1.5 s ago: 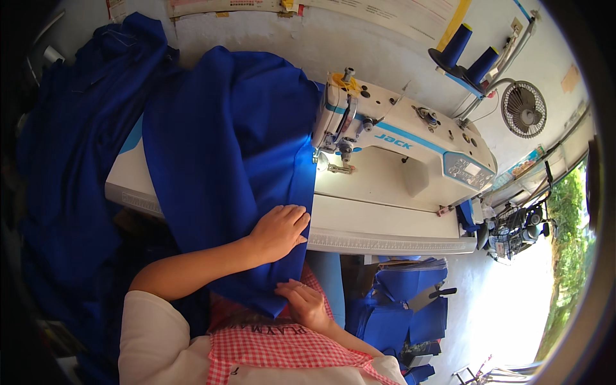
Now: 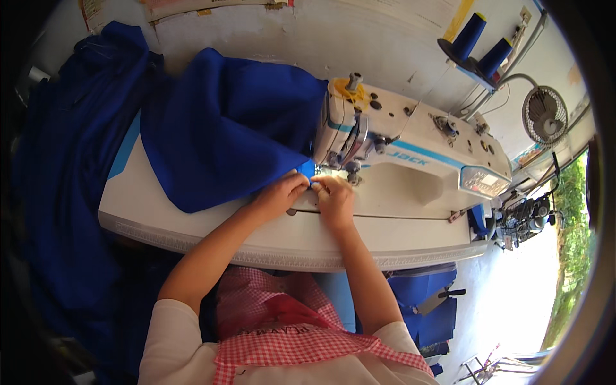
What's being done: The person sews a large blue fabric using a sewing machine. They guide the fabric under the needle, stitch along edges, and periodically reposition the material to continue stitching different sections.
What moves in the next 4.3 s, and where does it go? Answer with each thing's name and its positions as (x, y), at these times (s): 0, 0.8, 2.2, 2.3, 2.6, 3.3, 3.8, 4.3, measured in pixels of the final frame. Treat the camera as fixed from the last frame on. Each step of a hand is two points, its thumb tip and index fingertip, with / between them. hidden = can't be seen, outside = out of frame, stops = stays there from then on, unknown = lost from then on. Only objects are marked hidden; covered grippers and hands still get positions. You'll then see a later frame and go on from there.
large blue fabric piece: (231, 130) (228, 129) (277, 145) (287, 149) (278, 154) (224, 225) (229, 217) (224, 209)
left hand: (305, 191)/(305, 184) (305, 184)/(302, 182) (282, 213)/(277, 203) (300, 235)/(297, 226) (297, 278)/(294, 277) (223, 200)/(225, 184) (296, 233)/(293, 213) (293, 231)/(293, 210)
right hand: (314, 183)/(314, 179) (318, 180)/(323, 181) (222, 214)/(221, 189) (225, 204)/(227, 179) (239, 199)/(244, 200) (296, 287)/(291, 267) (331, 232)/(332, 232) (319, 187)/(320, 183)

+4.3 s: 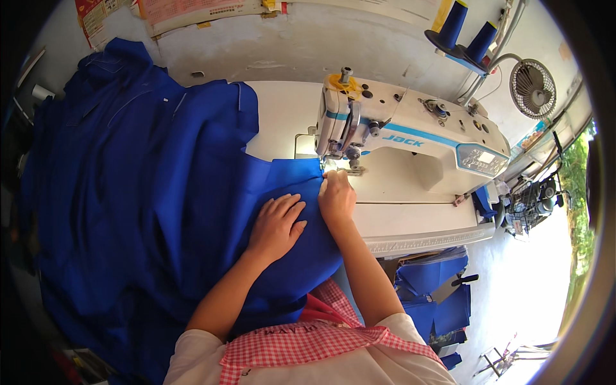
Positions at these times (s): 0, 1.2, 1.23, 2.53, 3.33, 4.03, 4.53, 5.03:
large blue fabric piece: (236, 207) (245, 216) (245, 217) (254, 210) (250, 189) (245, 179) (250, 174) (237, 193)
left hand: (302, 223)/(302, 203) (321, 186)/(328, 181) (320, 184)/(327, 179) (268, 239)/(257, 212) (274, 251)/(270, 213) (261, 240)/(261, 204) (252, 157)/(247, 141) (215, 265)/(213, 259)
right hand: (325, 180)/(326, 177) (343, 195)/(345, 205) (342, 195)/(345, 205) (336, 273)/(334, 251) (344, 267)/(344, 233) (336, 275)/(343, 227) (333, 263)/(341, 219) (334, 279)/(343, 232)

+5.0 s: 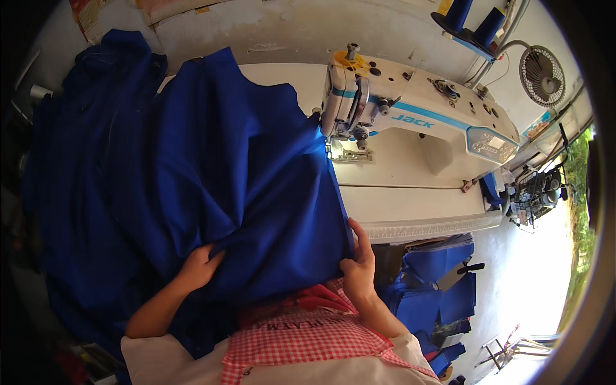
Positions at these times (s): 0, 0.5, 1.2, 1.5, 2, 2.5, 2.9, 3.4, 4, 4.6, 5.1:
large blue fabric piece: (241, 178) (255, 167) (250, 160) (251, 159) (238, 147) (219, 126) (220, 129) (224, 132) (228, 131) (229, 124) (219, 114)
metal swing-arm seam guide: (353, 156) (353, 156) (353, 156) (353, 156) (353, 156) (353, 156) (357, 158) (385, 183) stops
left hand: (219, 253)/(216, 246) (186, 167)/(197, 169) (169, 124)/(175, 127) (164, 130)/(165, 133) (240, 219)/(239, 202) (287, 158)/(294, 140) (307, 164)/(313, 147) (326, 174)/(332, 168) (329, 166)/(333, 163) (315, 160)/(323, 158) (296, 117)/(300, 114)
right hand: (341, 265)/(350, 217) (341, 263)/(346, 219) (338, 249)/(342, 211) (339, 251)/(342, 213) (338, 220)/(340, 196) (331, 184)/(327, 170) (339, 159)/(344, 159) (344, 177)/(346, 174) (338, 172)/(341, 172) (328, 180)/(326, 167) (326, 181)/(324, 168)

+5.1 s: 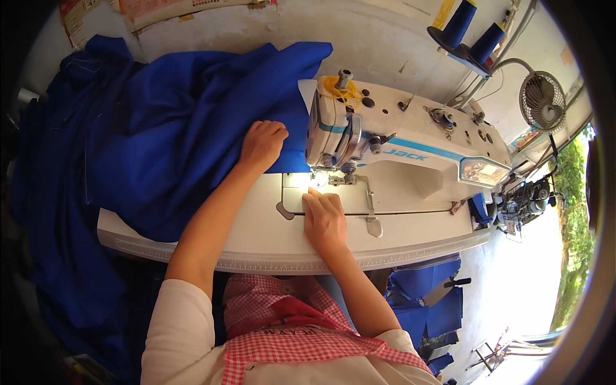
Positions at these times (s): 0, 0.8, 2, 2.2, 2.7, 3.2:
large blue fabric piece: (197, 135) (214, 153) hidden hidden hidden hidden
left hand: (278, 137)/(282, 134) (125, 168)/(106, 168) (194, 312)/(190, 300) (224, 307)/(222, 295) (250, 289)/(249, 278) (282, 291)/(281, 280)
right hand: (309, 206)/(307, 194) (302, 215)/(297, 202) (316, 293)/(312, 280) (342, 354)/(338, 330) outside unknown

